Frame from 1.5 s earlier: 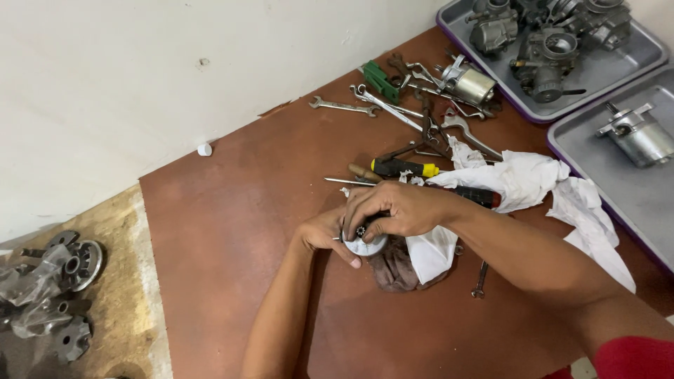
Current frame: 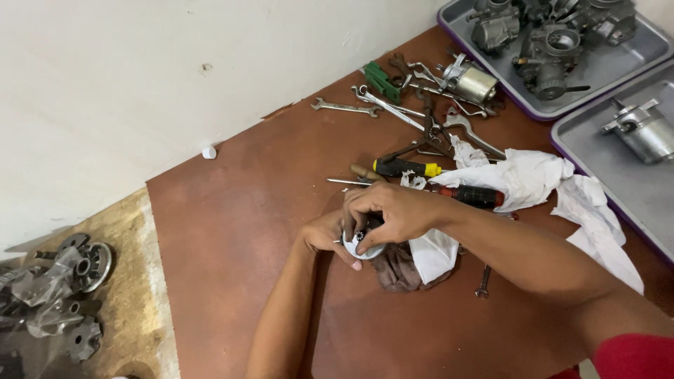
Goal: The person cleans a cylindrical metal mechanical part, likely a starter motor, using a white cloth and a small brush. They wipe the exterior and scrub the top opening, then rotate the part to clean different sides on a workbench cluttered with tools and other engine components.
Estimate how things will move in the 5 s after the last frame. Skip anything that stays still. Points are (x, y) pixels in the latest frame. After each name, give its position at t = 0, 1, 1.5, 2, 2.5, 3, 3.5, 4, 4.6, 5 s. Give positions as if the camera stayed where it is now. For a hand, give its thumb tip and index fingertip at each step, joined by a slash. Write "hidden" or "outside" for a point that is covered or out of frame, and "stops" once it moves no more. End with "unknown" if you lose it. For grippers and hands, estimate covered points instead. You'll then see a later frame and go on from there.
dark gray cylindrical starter motor: (364, 240) (364, 236) (364, 236) (365, 237) (365, 238) (364, 236) (367, 235) (370, 236) (375, 220) (377, 212)
left hand: (352, 265)/(370, 226) (355, 268)/(373, 226) (355, 265)/(372, 223) (353, 266)/(372, 228) (352, 266)/(369, 230) (358, 266)/(375, 220) (355, 263)/(373, 226) (356, 265)/(373, 228) (372, 258)/(384, 212) (370, 249)/(378, 208)
right hand: (359, 255)/(367, 234) (363, 239)/(357, 238) (364, 239)/(359, 238) (364, 244)/(362, 237) (362, 250)/(363, 237) (367, 241)/(355, 239) (362, 254)/(373, 230) (362, 251)/(374, 227) (368, 202)/(369, 197) (367, 190)/(363, 192)

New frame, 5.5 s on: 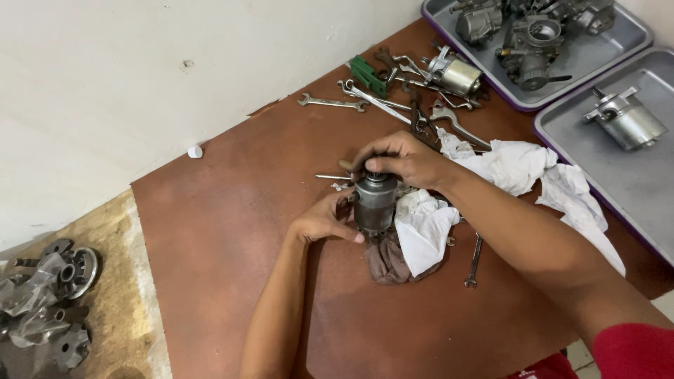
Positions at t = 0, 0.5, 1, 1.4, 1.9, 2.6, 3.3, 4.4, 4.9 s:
right hand: (367, 168)/(355, 170) (372, 160)/(361, 159) (378, 168)/(365, 174) (377, 163)/(363, 169) (373, 161)/(357, 164) (377, 168)/(356, 173) (366, 190)/(359, 183) (364, 191)/(361, 182) (363, 177)/(350, 181)

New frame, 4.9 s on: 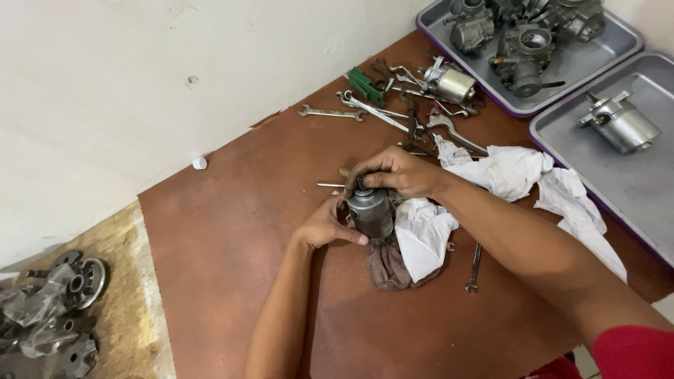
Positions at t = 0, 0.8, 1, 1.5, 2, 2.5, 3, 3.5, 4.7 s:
dark gray cylindrical starter motor: (371, 213) (372, 213) (374, 214) (369, 209) (348, 207) (335, 212) (330, 214) (306, 219) (310, 218)
left hand: (367, 245)/(369, 198) (366, 244)/(369, 196) (366, 245)/(369, 195) (366, 244)/(369, 201) (343, 215)/(348, 197) (305, 195)/(339, 185) (312, 201)/(340, 181) (273, 198)/(326, 206) (273, 201)/(322, 197)
right hand: (360, 183)/(347, 187) (358, 190)/(351, 189) (359, 198)/(364, 186) (372, 212)/(348, 185) (338, 200)/(331, 176) (340, 189)/(325, 173) (368, 185)/(369, 186) (380, 201)/(383, 198) (368, 195)/(358, 169)

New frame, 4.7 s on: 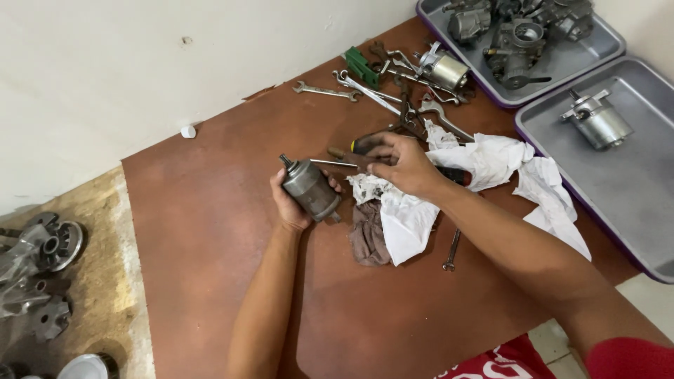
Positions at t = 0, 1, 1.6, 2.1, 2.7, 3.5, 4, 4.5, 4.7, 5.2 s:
dark gray cylindrical starter motor: (311, 191) (306, 207) (313, 226) (319, 252) (317, 251) (299, 243) stops
smooth white cloth piece: (406, 223) (406, 223) (406, 223) (406, 223) (406, 223) (391, 185) (399, 147) (362, 201) (357, 186) (368, 121)
crumpled stained tissue: (366, 188) (366, 188) (366, 188) (366, 188) (366, 188) (350, 189) (373, 132) (328, 200) (330, 193) (330, 193)
long thin dark bolt: hidden (363, 164) (342, 195) (313, 218) (355, 170) hidden hidden hidden hidden hidden
left hand: (276, 171)/(324, 171) (270, 205)/(306, 185) (321, 239)/(300, 213) (347, 264)/(310, 232) (329, 272)/(305, 246) (289, 255)/(278, 236) (285, 259)/(279, 237) stops
right hand: (371, 171)/(363, 145) (369, 175)/(365, 164) (347, 201)/(343, 189) (321, 218)/(315, 213) (365, 172)/(358, 166) (396, 179)/(383, 172) (397, 123)/(391, 116) (384, 184)/(364, 183) (374, 172)/(361, 166) (391, 108)/(385, 97)

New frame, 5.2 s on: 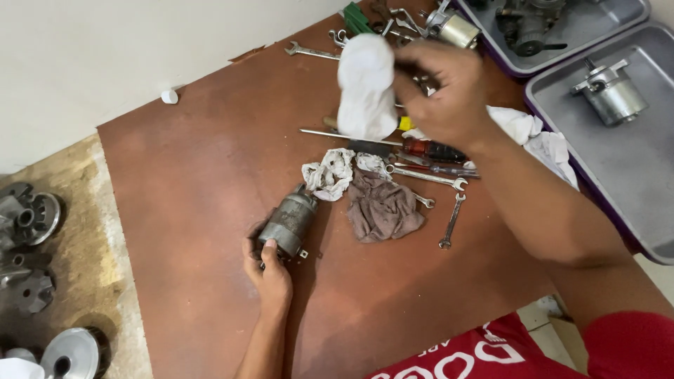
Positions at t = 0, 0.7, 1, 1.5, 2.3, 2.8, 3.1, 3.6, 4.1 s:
smooth white cloth piece: (366, 89) (356, 191) (362, 189) (362, 189) (362, 189) (362, 189) (362, 189) (362, 189) (386, 145)
brown rag: (382, 210) (382, 210) (382, 210) (382, 210) (382, 210) (382, 210) (382, 210) (382, 210) (433, 107)
red and black screwdriver: (414, 146) (414, 146) (414, 146) (417, 139) (445, 108) (410, 133) (394, 139) (401, 141) (401, 141)
long crumpled white cloth: (513, 123) (513, 123) (513, 123) (508, 104) (474, 77) (458, 112) (467, 112) (446, 124) (478, 119)
right hand: (393, 74)/(387, 61) (369, 208)/(355, 196) (447, 123)/(438, 114) (444, 160)/(445, 122) (477, 114)/(478, 87) (443, 145)/(437, 130) (434, 158)/(423, 129) (444, 154)/(435, 126) (427, 142)/(424, 124)

